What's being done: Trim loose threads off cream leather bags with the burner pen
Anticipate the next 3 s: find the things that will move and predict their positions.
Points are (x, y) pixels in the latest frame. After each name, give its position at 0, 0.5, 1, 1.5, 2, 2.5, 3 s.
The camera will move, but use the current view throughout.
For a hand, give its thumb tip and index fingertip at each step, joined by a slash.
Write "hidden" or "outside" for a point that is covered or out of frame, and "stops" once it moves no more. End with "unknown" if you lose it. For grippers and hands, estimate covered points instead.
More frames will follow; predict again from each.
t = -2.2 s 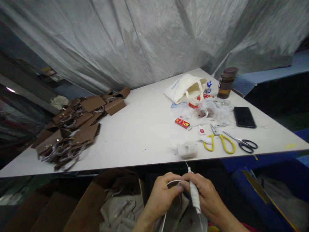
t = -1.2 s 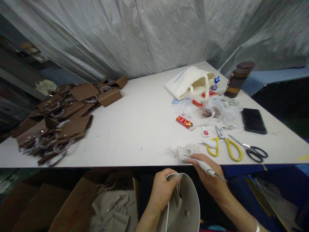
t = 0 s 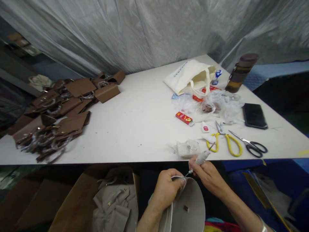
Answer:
white burner pen: (201, 159) (211, 169) (209, 163) (211, 165) (199, 161) (198, 177) (205, 195)
cream leather bag: (184, 206) (182, 204) (176, 201) (173, 201) (173, 202) stops
left hand: (184, 182)/(185, 182) (179, 178)/(179, 179) (173, 171)/(170, 170) (172, 170)/(169, 170) (171, 170)/(169, 170) (170, 169)/(167, 169) (169, 171)/(166, 170)
right hand: (190, 161)/(192, 173) (197, 166)/(192, 173) (194, 156)/(191, 156) (193, 156)/(190, 157) (185, 161)/(183, 168) (179, 173)/(179, 175) (188, 183)/(179, 176)

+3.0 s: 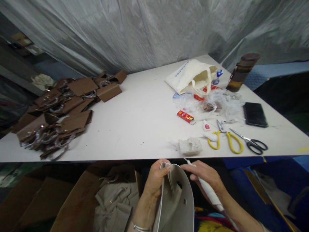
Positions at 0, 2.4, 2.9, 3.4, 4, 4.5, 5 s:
white burner pen: (208, 189) (190, 181) (208, 192) outside (179, 210) (184, 216) (182, 194)
cream leather bag: (176, 198) (167, 209) outside outside outside outside outside
right hand: (190, 178)/(182, 171) (177, 176)/(182, 182) (189, 185)/(191, 192) outside/(171, 206) (166, 212)/(166, 205) (165, 213)/(168, 213) (167, 192)/(168, 190)

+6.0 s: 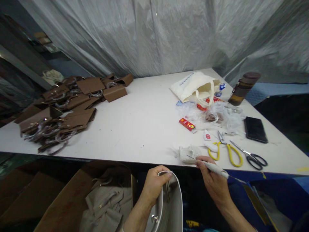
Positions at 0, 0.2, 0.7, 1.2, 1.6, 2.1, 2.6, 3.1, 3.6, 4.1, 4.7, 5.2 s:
white burner pen: (214, 169) (211, 164) (207, 165) (207, 166) (206, 168) (214, 178) (212, 168) (216, 172) (203, 168) (193, 162) (215, 197) (185, 196)
cream leather bag: (168, 203) (171, 201) (176, 203) (179, 208) (180, 211) (179, 209) (176, 207) (175, 208) (174, 211) (175, 211) (175, 216) outside
left hand: (172, 174)/(171, 176) (176, 174)/(175, 175) (179, 177)/(178, 177) (184, 181)/(183, 181) (185, 182)/(183, 184) (182, 181)/(180, 182) (177, 177)/(176, 175) (178, 178)/(175, 176) (178, 179)/(175, 177) (178, 179)/(176, 178) (176, 180)/(174, 179) (175, 188)/(175, 191)
right hand: (199, 162)/(197, 161) (198, 158)/(196, 159) (194, 160)/(193, 159) (194, 164)/(192, 173) (192, 166)/(192, 178) (196, 171)/(192, 178) (196, 160)/(194, 161) (198, 161)/(194, 164) (188, 167)/(187, 175) (182, 162)/(182, 172) (194, 185)/(186, 178) (172, 195)/(176, 188)

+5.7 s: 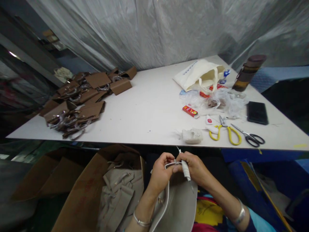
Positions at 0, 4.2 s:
white burner pen: (185, 169) (161, 150)
left hand: (178, 167)/(175, 160) (24, 226)/outside
right hand: (172, 166)/(177, 166) (151, 149)/(152, 144)

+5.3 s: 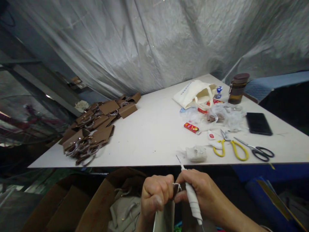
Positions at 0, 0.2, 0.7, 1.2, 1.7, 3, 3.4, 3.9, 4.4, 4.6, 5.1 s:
white burner pen: (192, 197) (197, 195) (195, 193) (212, 176) (213, 161) (210, 155) (213, 158) (216, 157) (207, 161) (213, 160) (210, 153)
cream leather bag: (176, 211) (179, 211) (184, 204) (193, 189) (193, 184) (199, 191) (201, 191) (194, 187) (191, 186) (192, 186) (195, 187)
left hand: (162, 200)/(156, 212) (161, 193)/(165, 204) (182, 191)/(184, 183) (188, 176)/(189, 177) (188, 167)/(188, 170) (194, 173)/(194, 175) (197, 174)/(196, 176) (187, 165)/(185, 168) (185, 164)/(185, 167) (186, 164)/(185, 168) (188, 164)/(189, 168)
right hand: (175, 199)/(181, 192) (177, 191)/(180, 194) (181, 183)/(182, 188) (198, 168)/(192, 159) (199, 156)/(198, 156) (199, 155)/(200, 166) (202, 158)/(204, 172) (202, 152)/(201, 155) (195, 155)/(194, 156) (198, 154)/(197, 156) (199, 153)/(199, 163)

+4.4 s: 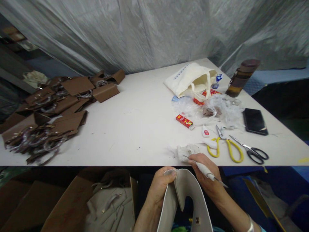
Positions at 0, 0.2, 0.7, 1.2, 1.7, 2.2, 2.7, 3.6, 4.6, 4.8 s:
white burner pen: (204, 170) (213, 171) (210, 162) (208, 164) (211, 192) (232, 204) (208, 202) outside outside outside
cream leather bag: (183, 201) (184, 202) (188, 204) (190, 205) (190, 207) (194, 210) (201, 229) outside outside outside
left hand: (178, 172)/(175, 173) (178, 173)/(175, 174) (182, 174)/(180, 174) (182, 174)/(179, 174) (179, 174)/(177, 174) (180, 176)/(177, 177) (188, 186)/(184, 187) (152, 205)/(146, 196) (108, 228)/(104, 225) (106, 230)/(103, 230)
right hand: (191, 161)/(188, 162) (195, 161)/(192, 163) (197, 161)/(194, 172) (194, 163)/(193, 174) (191, 187)/(192, 189) (206, 192)/(195, 180) (194, 192)/(189, 183) (212, 208)/(207, 201) outside outside

